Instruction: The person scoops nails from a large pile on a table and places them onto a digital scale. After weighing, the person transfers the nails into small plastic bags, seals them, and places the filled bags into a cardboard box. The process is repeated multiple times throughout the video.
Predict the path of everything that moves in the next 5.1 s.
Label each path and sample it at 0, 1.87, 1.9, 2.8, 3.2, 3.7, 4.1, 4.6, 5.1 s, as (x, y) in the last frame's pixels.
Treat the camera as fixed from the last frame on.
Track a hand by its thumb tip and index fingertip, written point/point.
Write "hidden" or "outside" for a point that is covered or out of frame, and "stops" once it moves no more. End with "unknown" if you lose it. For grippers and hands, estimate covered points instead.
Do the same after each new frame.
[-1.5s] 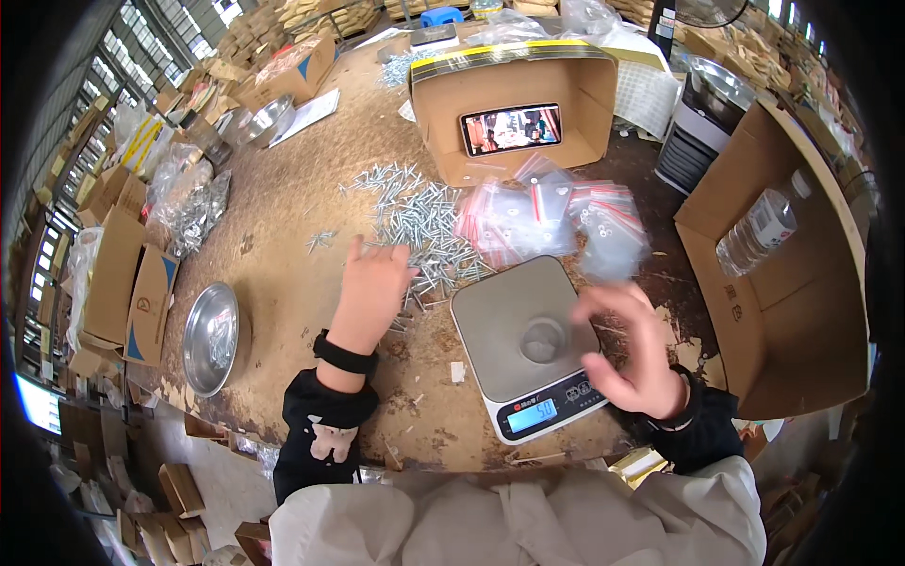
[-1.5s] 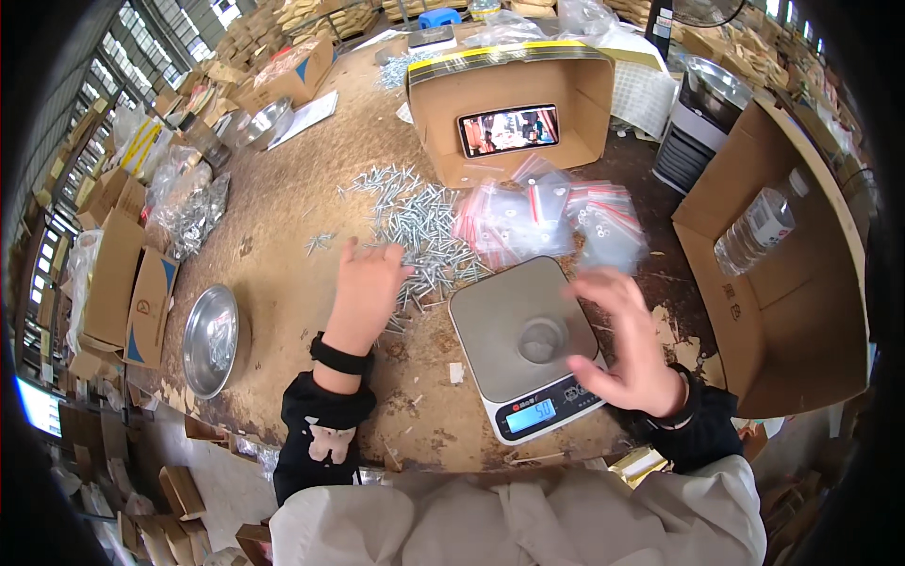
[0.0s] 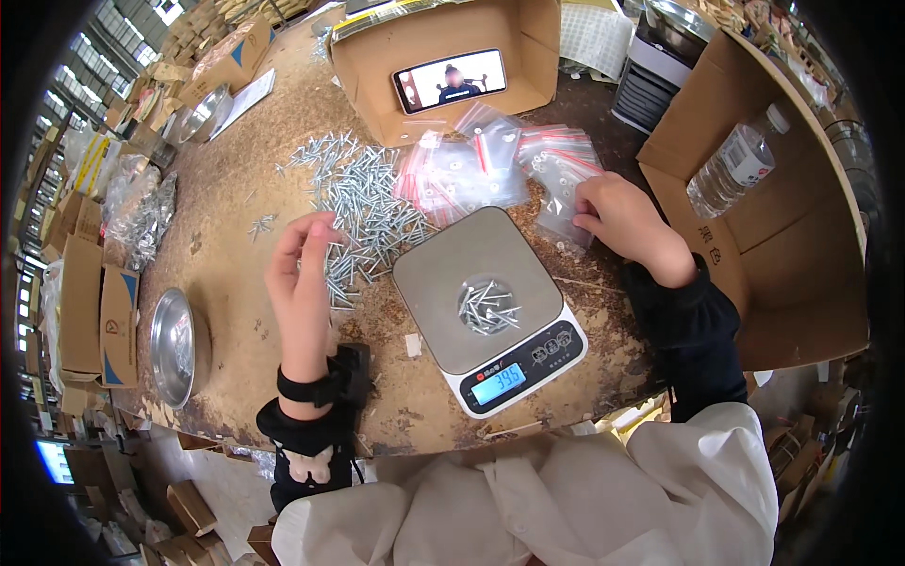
single silver nail: hidden hidden hidden hidden hidden (343, 236) (464, 292) (466, 286) hidden
left hand: (323, 228)/(330, 218) (476, 267)/(466, 278) (470, 265)/(462, 275) (337, 230)/(326, 249) (340, 241)/(339, 239) (330, 232)/(331, 224) (457, 300)/(461, 261) (452, 290)/(448, 248) (420, 275)/(421, 256)

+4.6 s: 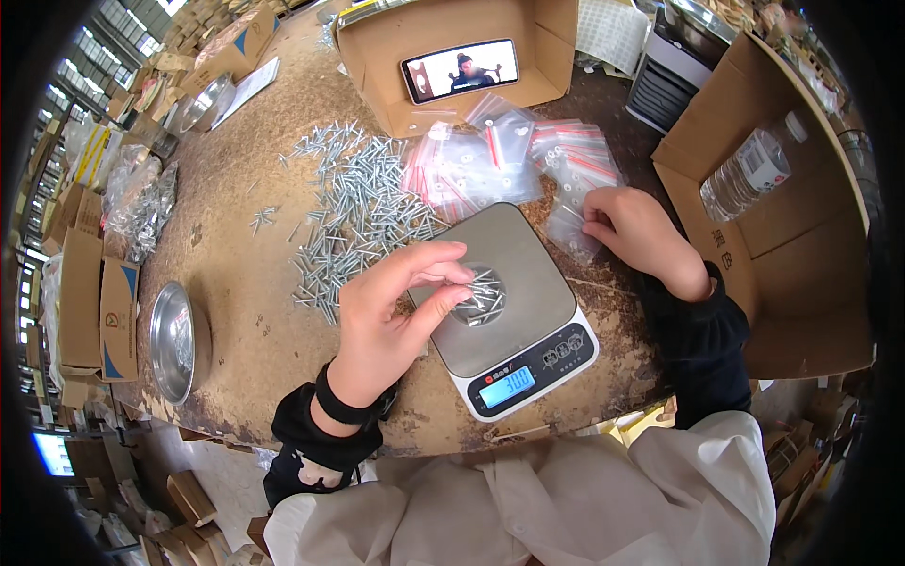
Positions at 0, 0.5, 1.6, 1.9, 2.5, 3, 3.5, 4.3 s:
small clear plastic cup: (478, 294) (478, 294) (478, 294) (478, 294) (478, 294) (478, 294) (477, 303) (541, 360)
small clear zip bag: (571, 226) (573, 228) (538, 360) (547, 436) (520, 432) (417, 336) (431, 301) (508, 365)
bunch of silver nails: (479, 297) (479, 297) (479, 297) (479, 297) (479, 297) (479, 297) (477, 304) (504, 361)
left hand: (462, 292)/(459, 248) (429, 277)/(431, 256) (490, 369)/(480, 358) (531, 411)/(499, 396) (515, 399)/(527, 394) (464, 339)/(443, 306) (432, 306)/(423, 277) (541, 402)/(551, 321)
right hand: (592, 227)/(600, 219) (592, 229)/(600, 221) (576, 342)/(564, 319) (557, 400)/(533, 398) (544, 429)/(552, 439) (518, 347)/(483, 242) (506, 329)/(462, 229) (530, 393)/(505, 285)

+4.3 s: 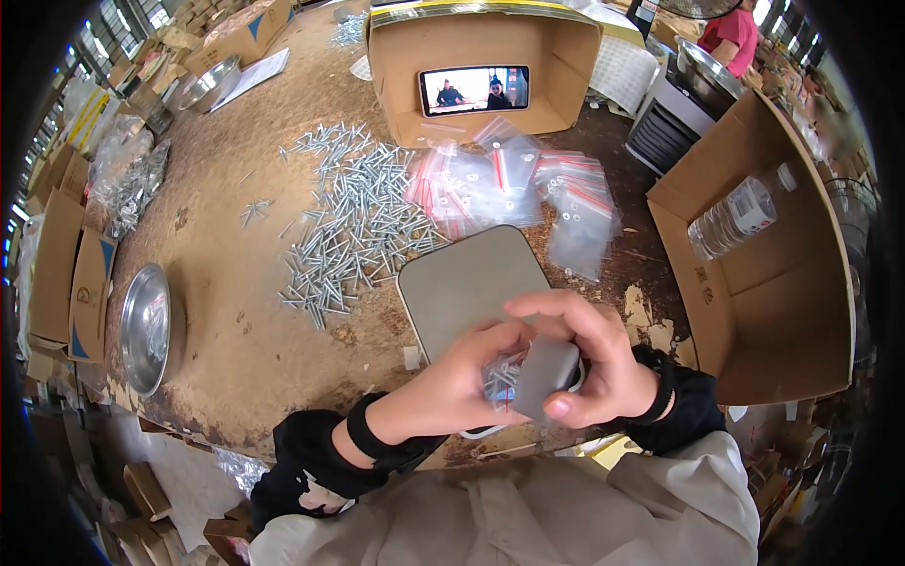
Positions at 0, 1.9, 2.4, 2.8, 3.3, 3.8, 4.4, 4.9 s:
small clear plastic cup: (546, 376) (516, 301) stops
small clear zip bag: (502, 382) (390, 329) (389, 328) (389, 327) (388, 321) (384, 321) (379, 320) (484, 423)
bunch of silver nails: (502, 378) (406, 344) (407, 345) (405, 341) (400, 339) (396, 341) (390, 342) hidden
left hand: (533, 419)/(546, 342) (382, 325)/(392, 250) (380, 317)/(384, 241) (379, 318)/(384, 243) (369, 311)/(375, 236) unknown

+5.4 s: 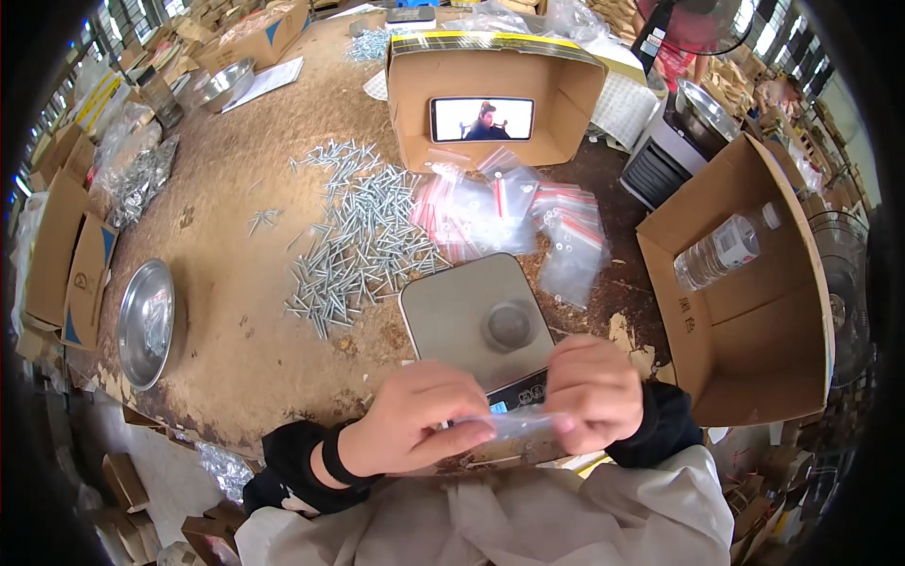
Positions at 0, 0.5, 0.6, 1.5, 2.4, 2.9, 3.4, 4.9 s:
small clear plastic cup: (508, 325) (508, 325) (508, 325) (508, 325) (515, 324) (513, 325) (511, 325) (501, 350)
small clear zip bag: (518, 427) (509, 434) (509, 434) (183, 351) hidden hidden hidden hidden
left hand: (490, 430)/(483, 418) (494, 427)/(487, 421) (495, 432)/(488, 425) (117, 334)/(133, 313) (339, 325)/(285, 260) (356, 274)/(324, 251) (346, 270)/(328, 250) (513, 315)/(497, 299)
right hand: (540, 417)/(543, 413) (503, 422)/(514, 415) (499, 427)/(509, 418) (535, 374)/(553, 377) (524, 342)/(526, 292) (532, 337)/(532, 309) (532, 329)/(534, 310) (491, 376)/(495, 322)

